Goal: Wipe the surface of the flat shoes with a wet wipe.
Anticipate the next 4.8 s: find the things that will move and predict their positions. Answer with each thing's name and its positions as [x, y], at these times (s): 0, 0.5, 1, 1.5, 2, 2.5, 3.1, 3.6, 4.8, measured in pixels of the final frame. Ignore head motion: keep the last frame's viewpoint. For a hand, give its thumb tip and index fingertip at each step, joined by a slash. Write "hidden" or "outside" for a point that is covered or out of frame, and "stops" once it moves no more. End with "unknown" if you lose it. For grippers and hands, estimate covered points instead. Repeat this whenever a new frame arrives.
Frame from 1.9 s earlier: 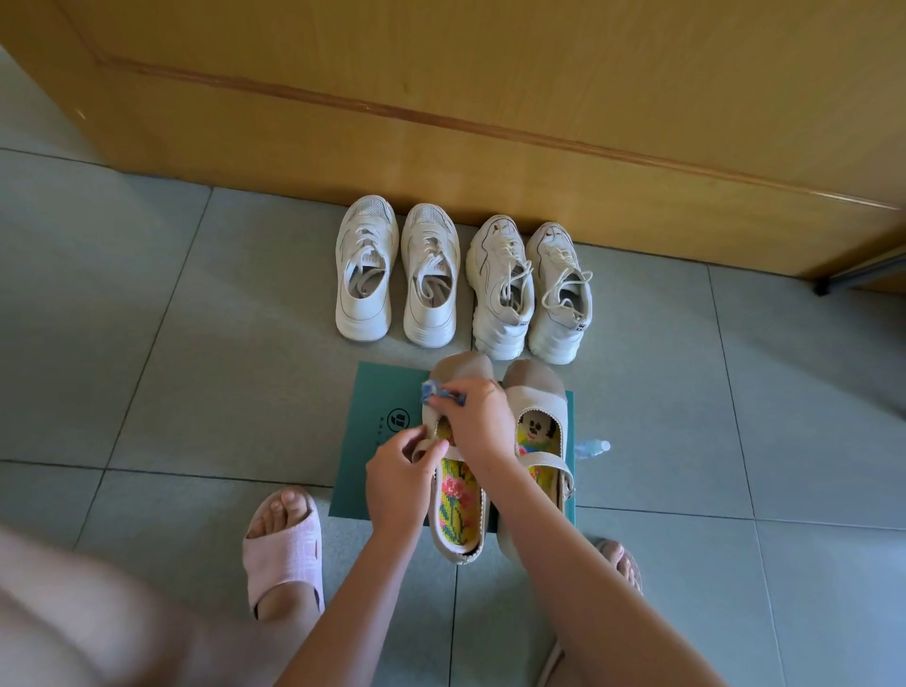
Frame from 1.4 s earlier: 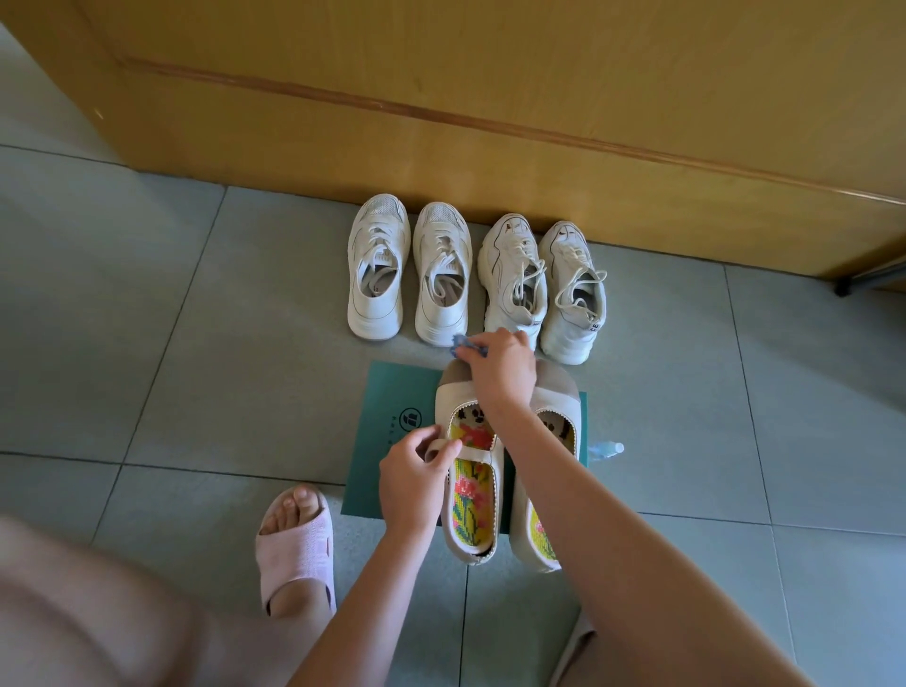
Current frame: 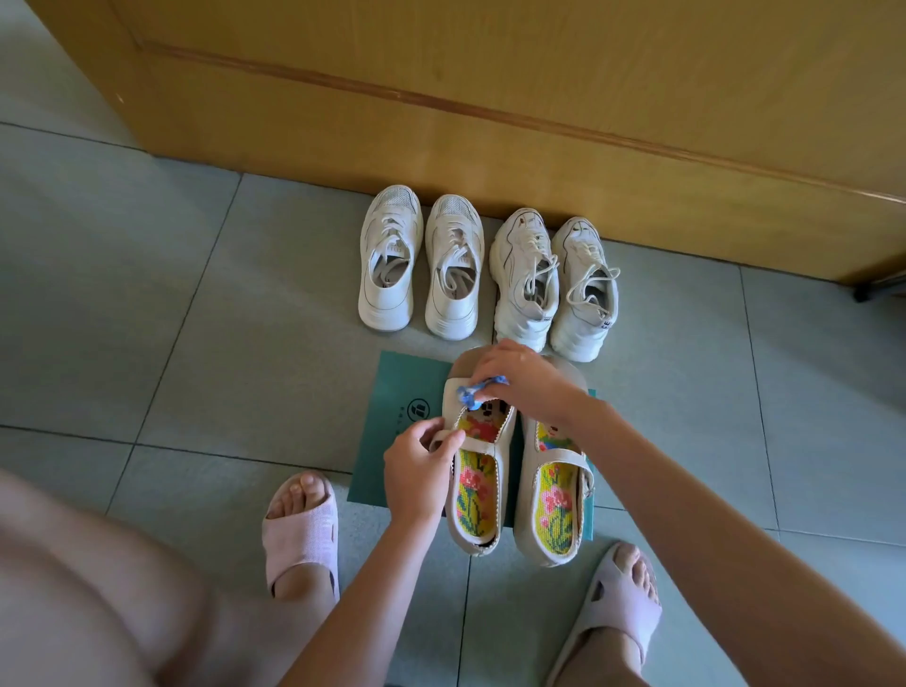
blue and white wet wipe: [477, 392] [518, 350] [504, 392] [508, 355] [489, 404] [483, 328] [417, 381] [482, 377] [494, 392]
cream flat shoe with strap and brown toe: [477, 453] [479, 450] [477, 451] [455, 440] stops
left hand: [460, 427]/[446, 417] [458, 428]/[448, 419] [455, 428]/[451, 421] [430, 413]/[422, 402] [432, 416]/[424, 406] [439, 416]/[429, 418] [432, 415]/[423, 413] [428, 415]/[425, 419] [414, 413]/[415, 411]
right hand: [475, 391]/[467, 383] [518, 347]/[517, 335] [509, 390]/[504, 387] [510, 342]/[508, 341] [496, 396]/[491, 393] [487, 322]/[484, 328] [420, 371]/[413, 369] [489, 377]/[485, 372] [501, 393]/[500, 385]

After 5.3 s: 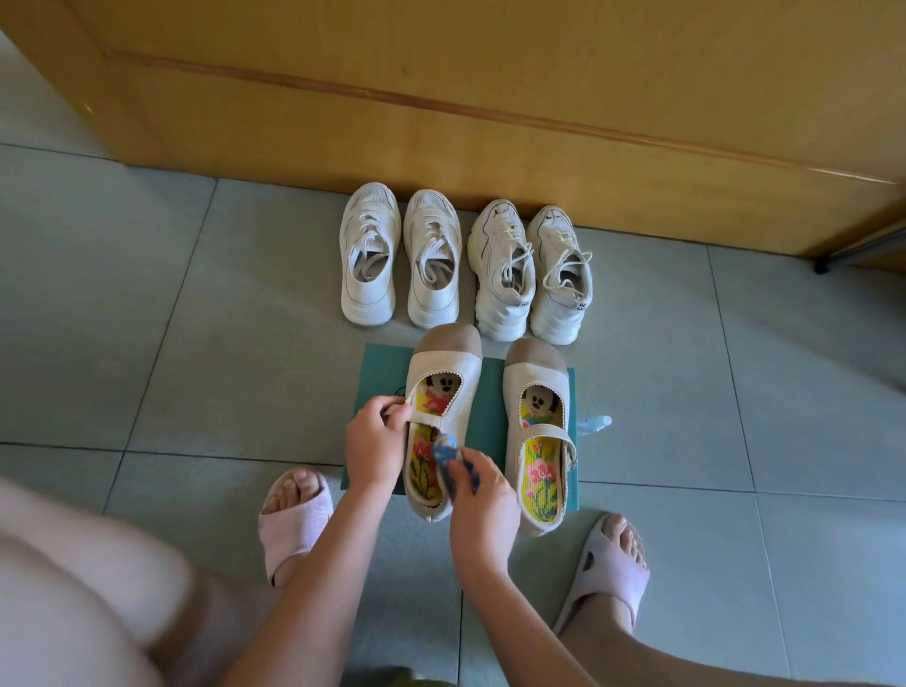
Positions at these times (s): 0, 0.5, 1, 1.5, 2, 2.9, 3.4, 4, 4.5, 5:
blue and white wet wipe: [449, 463] [465, 482] [471, 494] [412, 389] [423, 331] [406, 332] [437, 332] [404, 366] [423, 372] [472, 334]
left hand: [402, 402]/[401, 400] [434, 423]/[409, 425] [404, 407]/[393, 401] [414, 375]/[401, 364] [427, 329]/[422, 303] [410, 326]/[403, 310] [437, 325]/[433, 312] [407, 363]/[403, 356] [427, 369]/[427, 355] [472, 335]/[480, 321]
right hand: [458, 458]/[455, 449] [475, 477]/[473, 467] [496, 485]/[478, 484] [455, 391]/[464, 380] [409, 450]/[476, 406] [415, 449]/[474, 403] stops

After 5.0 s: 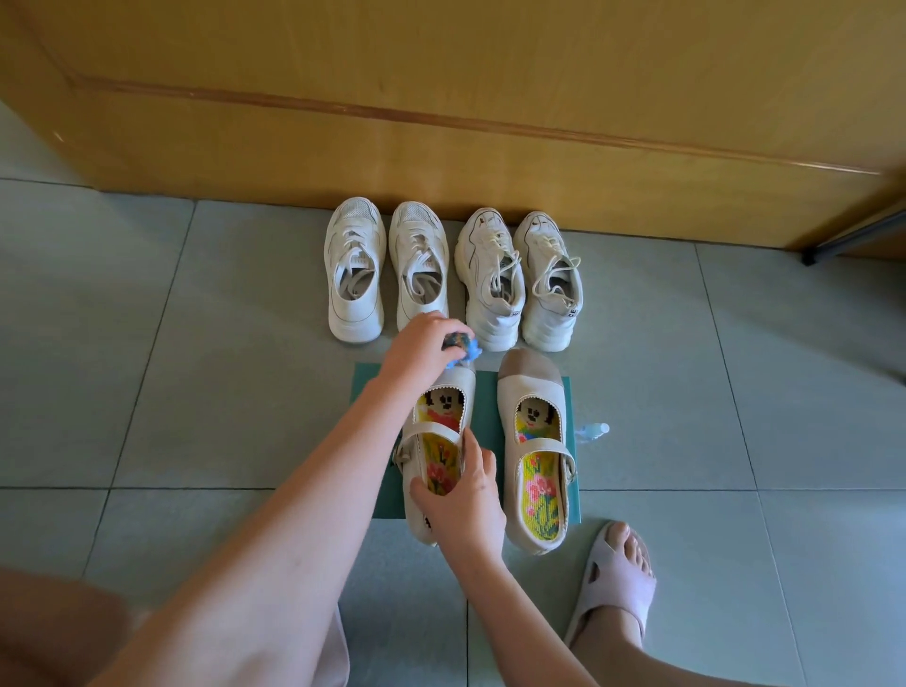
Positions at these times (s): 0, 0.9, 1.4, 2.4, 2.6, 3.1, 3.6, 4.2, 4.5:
blue and white wet wipe: [463, 348] [420, 350] [406, 397] [398, 511] [405, 533] [380, 455] [449, 375] [415, 350] [454, 341]
left hand: [462, 350]/[470, 335] [417, 345]/[412, 333] [404, 393]/[399, 382] [400, 503]/[408, 497] [409, 523]/[413, 515] [377, 446]/[384, 439] [421, 370]/[425, 376] [456, 382]/[400, 366] [446, 381]/[397, 363]
right hand: [412, 474]/[467, 422] [409, 476]/[463, 424] [411, 476]/[462, 421] [413, 480]/[464, 421] [412, 480]/[463, 423] [429, 450]/[428, 428] [447, 371]/[454, 359] [418, 349]/[410, 344] [462, 336]/[453, 333]

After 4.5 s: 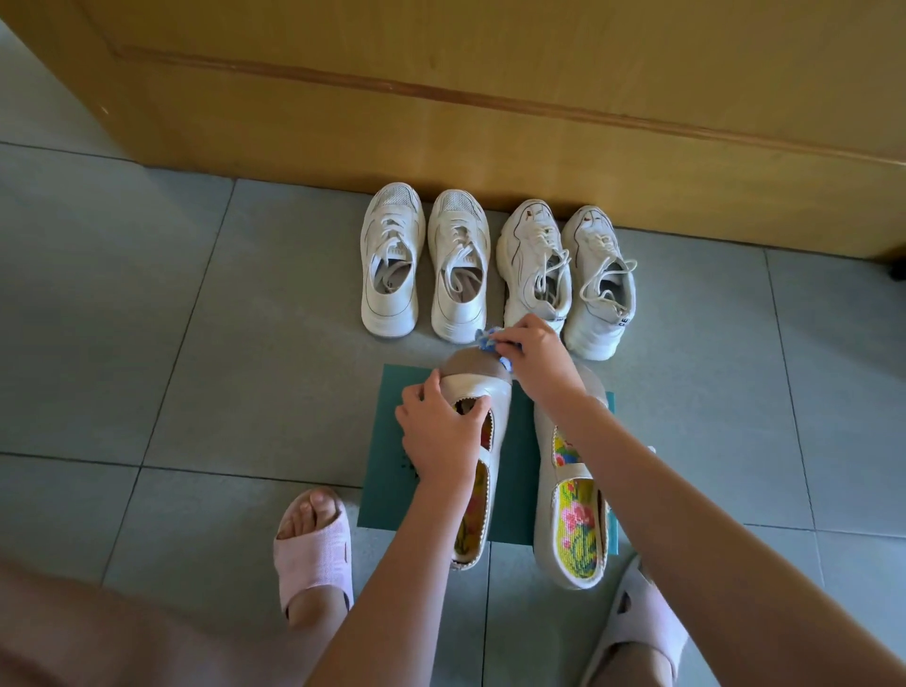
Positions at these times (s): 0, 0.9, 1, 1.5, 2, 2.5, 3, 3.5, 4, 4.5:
blue and white wet wipe: [493, 346] [526, 403] [557, 352] [537, 361] [599, 379] [619, 428] [579, 400] [389, 421] [403, 443] [396, 442]
left hand: [482, 391]/[431, 366] [487, 388]/[430, 369] [492, 380]/[445, 350] [567, 419]/[544, 391] [548, 418]/[541, 404] [546, 418]/[541, 403] [560, 375]/[564, 380] [391, 406]/[395, 405] [401, 410]/[394, 385] [563, 543]/[540, 534]
right hand: [502, 342]/[492, 336] [537, 392]/[520, 395] [571, 349]/[554, 341] [550, 355]/[535, 356] [619, 381]/[600, 367] [626, 442]/[621, 426] [597, 404]/[602, 386] [575, 447]/[560, 431] [606, 519]/[605, 507] [602, 535]/[607, 527]

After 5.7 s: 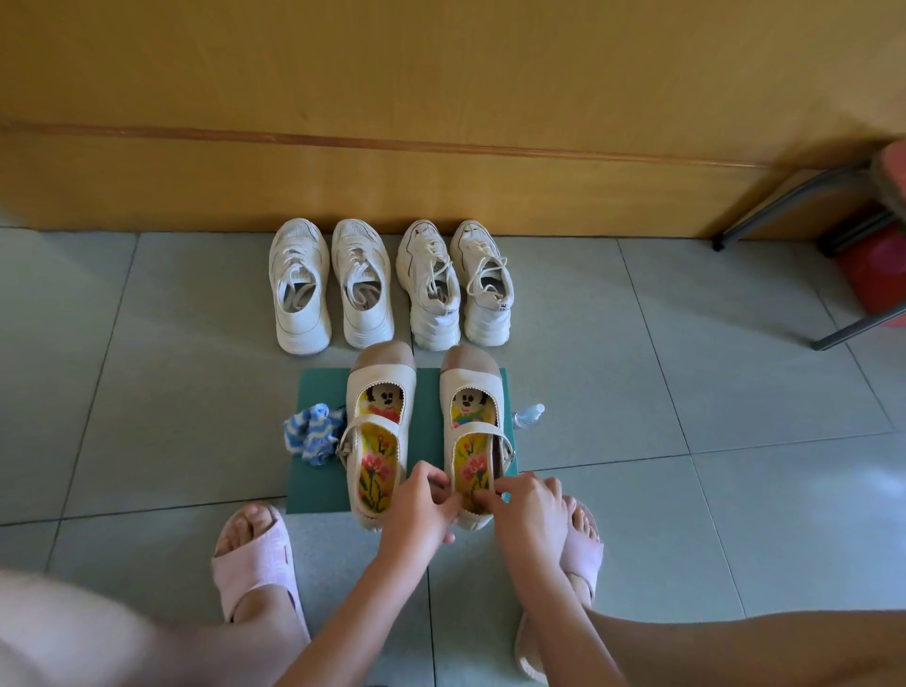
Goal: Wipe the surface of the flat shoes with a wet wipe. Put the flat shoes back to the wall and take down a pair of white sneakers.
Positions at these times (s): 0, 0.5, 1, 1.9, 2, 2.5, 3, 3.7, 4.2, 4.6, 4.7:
left hand: [465, 490]/[447, 481] [455, 490]/[445, 481] [407, 439]/[403, 431] [363, 478]/[357, 478] [361, 477]/[357, 477] [363, 478]/[340, 477] [356, 483]/[339, 477] [356, 476]/[347, 473] [417, 471]/[348, 441] [419, 425]/[351, 386] [418, 430]/[347, 390]
right hand: [483, 483]/[494, 477] [478, 472]/[510, 461] [479, 426]/[481, 420] [387, 478]/[386, 463] [395, 471]/[394, 463] [393, 458]/[402, 462] [389, 468]/[397, 461] [386, 455]/[412, 437] [439, 436]/[515, 408] stops

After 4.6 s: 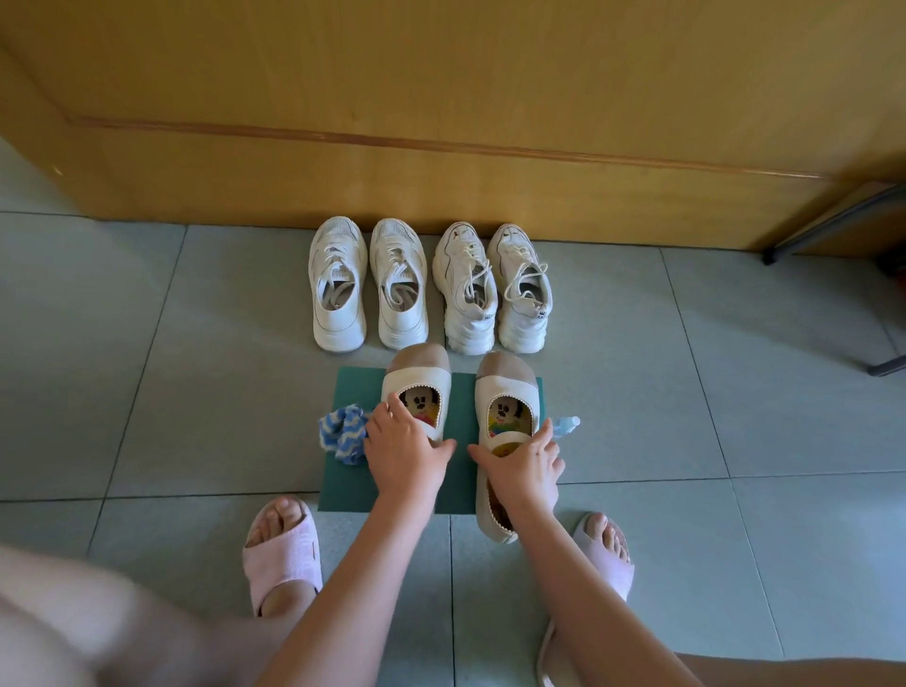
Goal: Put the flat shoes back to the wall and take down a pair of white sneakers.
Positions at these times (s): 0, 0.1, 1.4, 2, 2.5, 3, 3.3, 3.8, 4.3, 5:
cream flat shoe with strap and brown toe: [415, 431] [415, 429] [563, 274] [590, 276] stops
cream flat shoe with strap and brown toe: [507, 443] [507, 444] [635, 293] [633, 298] [621, 301] stops
chunky white sneaker with dark trim: [466, 288] [466, 288] [466, 288] [466, 288] [466, 288] [466, 288] [466, 288] [464, 287] [462, 287] [466, 261]
chunky white sneaker with dark trim: [520, 288] [520, 288] [520, 288] [520, 288] [520, 288] [520, 288] [520, 288] [528, 275] [524, 275] [546, 244]
left hand: [453, 432]/[387, 388] [452, 437]/[383, 392] [575, 296]/[525, 257] [593, 295]/[554, 268] [589, 299]/[550, 274] [598, 279]/[559, 257] [557, 235]/[541, 216] [499, 273]/[448, 263] [488, 276]/[447, 259] [477, 248]/[442, 229]
right hand: [471, 443]/[553, 417] [470, 444]/[552, 416] [614, 296]/[652, 281] [615, 300]/[648, 290] [607, 302]/[639, 291] [619, 287]/[653, 275] [588, 261]/[608, 248] [502, 269]/[542, 261] [511, 276]/[543, 271] [539, 252]/[560, 244]

